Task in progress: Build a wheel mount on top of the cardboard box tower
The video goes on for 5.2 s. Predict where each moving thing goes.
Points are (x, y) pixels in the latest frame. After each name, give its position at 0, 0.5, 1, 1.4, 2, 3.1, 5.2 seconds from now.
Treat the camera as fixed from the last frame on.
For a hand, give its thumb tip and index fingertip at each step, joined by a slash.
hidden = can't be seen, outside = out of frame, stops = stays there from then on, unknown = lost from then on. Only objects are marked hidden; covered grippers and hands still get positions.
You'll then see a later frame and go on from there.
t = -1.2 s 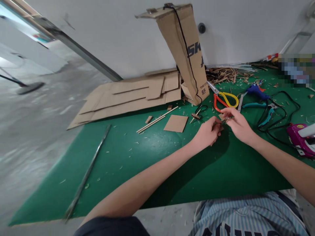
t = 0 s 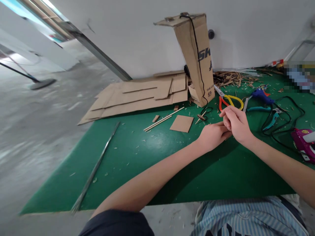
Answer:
small plain cardboard piece: hidden hidden hidden (233, 119) (233, 119) (234, 119) (241, 130)
left hand: (231, 133)/(230, 134) (229, 134)/(224, 136) (232, 133)/(231, 133) (232, 132)/(233, 129) (229, 129)/(224, 121) (227, 122)/(226, 119) (240, 131)/(241, 132)
right hand: (225, 107)/(222, 118) (223, 111)/(220, 122) (227, 106)/(224, 119) (236, 120)/(231, 112) (243, 122)/(235, 103) (235, 124)/(231, 117) unknown

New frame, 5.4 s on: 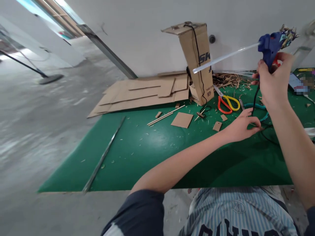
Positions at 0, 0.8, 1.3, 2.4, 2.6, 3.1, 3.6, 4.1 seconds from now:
blue hot glue gun: (272, 46) (258, 75) (250, 90) (239, 119) (239, 119) (239, 119) (240, 118) (239, 121)
small plain cardboard piece: hidden hidden (243, 189) (209, 115) (209, 116) (210, 117) (214, 118) (214, 119)
left hand: (259, 129)/(259, 130) (281, 154)/(275, 152) (242, 189)/(239, 189) (210, 115)/(208, 114) (210, 115)/(209, 115) (211, 116)/(210, 116) (214, 118)/(211, 119) (215, 119)/(212, 121)

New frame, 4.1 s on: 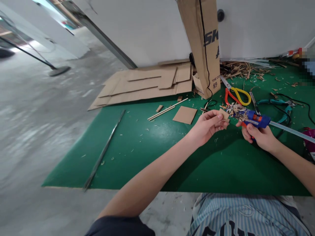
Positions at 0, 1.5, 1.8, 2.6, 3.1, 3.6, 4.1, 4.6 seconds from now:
small plain cardboard piece: (224, 115) (220, 111) (215, 107) (218, 112) stops
left hand: (225, 115)/(220, 117) (220, 111)/(217, 115) (216, 108)/(212, 111) (219, 111)/(218, 112) stops
right hand: (245, 124)/(240, 129) (243, 127)/(238, 129) (243, 127)/(239, 128) (244, 127)/(247, 133) (245, 126)/(245, 131) (245, 126)/(248, 132) stops

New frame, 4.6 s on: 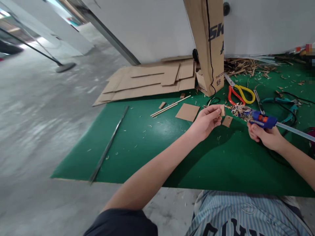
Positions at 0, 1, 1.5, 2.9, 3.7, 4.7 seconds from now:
blue hot glue gun: (260, 119) (258, 120) (258, 121) (256, 121) (269, 111) (262, 111)
small plain cardboard piece: (221, 110) (220, 108) (220, 108) (218, 106) (226, 116) (224, 120)
left hand: (224, 110)/(222, 109) (222, 109)/(220, 107) (221, 107)/(220, 106) (218, 106)/(216, 105) (225, 114)/(222, 111) (224, 120)/(225, 120)
right hand: (249, 125)/(252, 132) (246, 127)/(253, 135) (246, 128)/(253, 136) (245, 129)/(253, 138) (258, 113)/(252, 118) (252, 112)/(247, 118)

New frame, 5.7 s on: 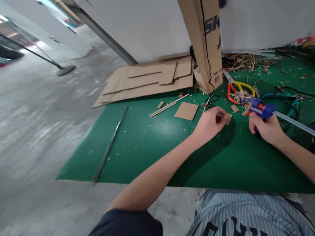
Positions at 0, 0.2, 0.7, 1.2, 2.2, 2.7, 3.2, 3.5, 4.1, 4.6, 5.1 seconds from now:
blue hot glue gun: (260, 108) (260, 108) (260, 108) (260, 108) (262, 107) (259, 107) (261, 106) (261, 106) (256, 103) (241, 104) (240, 104)
left hand: (224, 118)/(225, 117) (225, 118)/(225, 117) (225, 118)/(225, 118) (225, 119)/(226, 119) (219, 123)/(227, 114) (221, 123)/(227, 116) (223, 123)/(228, 123) (223, 124)/(228, 124) (223, 124)/(227, 120) (223, 123)/(228, 122) (224, 122)/(227, 122)
right hand: (249, 111)/(244, 117) (248, 112)/(244, 118) (248, 112)/(243, 118) (247, 113)/(246, 122) (250, 110)/(247, 118) (250, 110)/(248, 119) (251, 109)/(250, 119) (251, 109)/(250, 119) (241, 108)/(244, 112) (234, 113)/(232, 110) (234, 113)/(231, 111)

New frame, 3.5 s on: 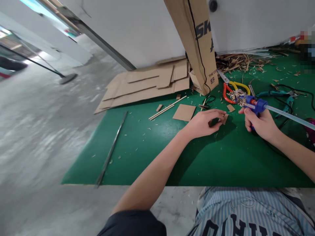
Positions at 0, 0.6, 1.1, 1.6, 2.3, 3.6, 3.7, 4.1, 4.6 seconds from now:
blue hot glue gun: (254, 104) (250, 101) (236, 103) (235, 104) (237, 104) (244, 104) (245, 104) (241, 104) (242, 105)
small cardboard rectangle with a punched hole: (225, 119) (225, 118) (224, 118) (224, 118) (224, 119) (234, 118) (233, 118) stops
small plain cardboard piece: (222, 119) (222, 119) (221, 120) (221, 120) (222, 119) (231, 121) stops
left hand: (219, 123)/(224, 123) (219, 124)/(223, 120) (219, 123)/(224, 121) (220, 121)/(223, 122) (220, 122)/(223, 121) (228, 127)/(231, 121) (228, 127)/(230, 122) (231, 129)/(230, 116) (226, 129)/(233, 117)
right hand: (244, 108)/(245, 117) (236, 107)/(239, 111) (229, 112)/(228, 109) (229, 113)/(227, 110) (229, 112)/(229, 110) (233, 118)/(233, 108) (234, 117)/(233, 108) stops

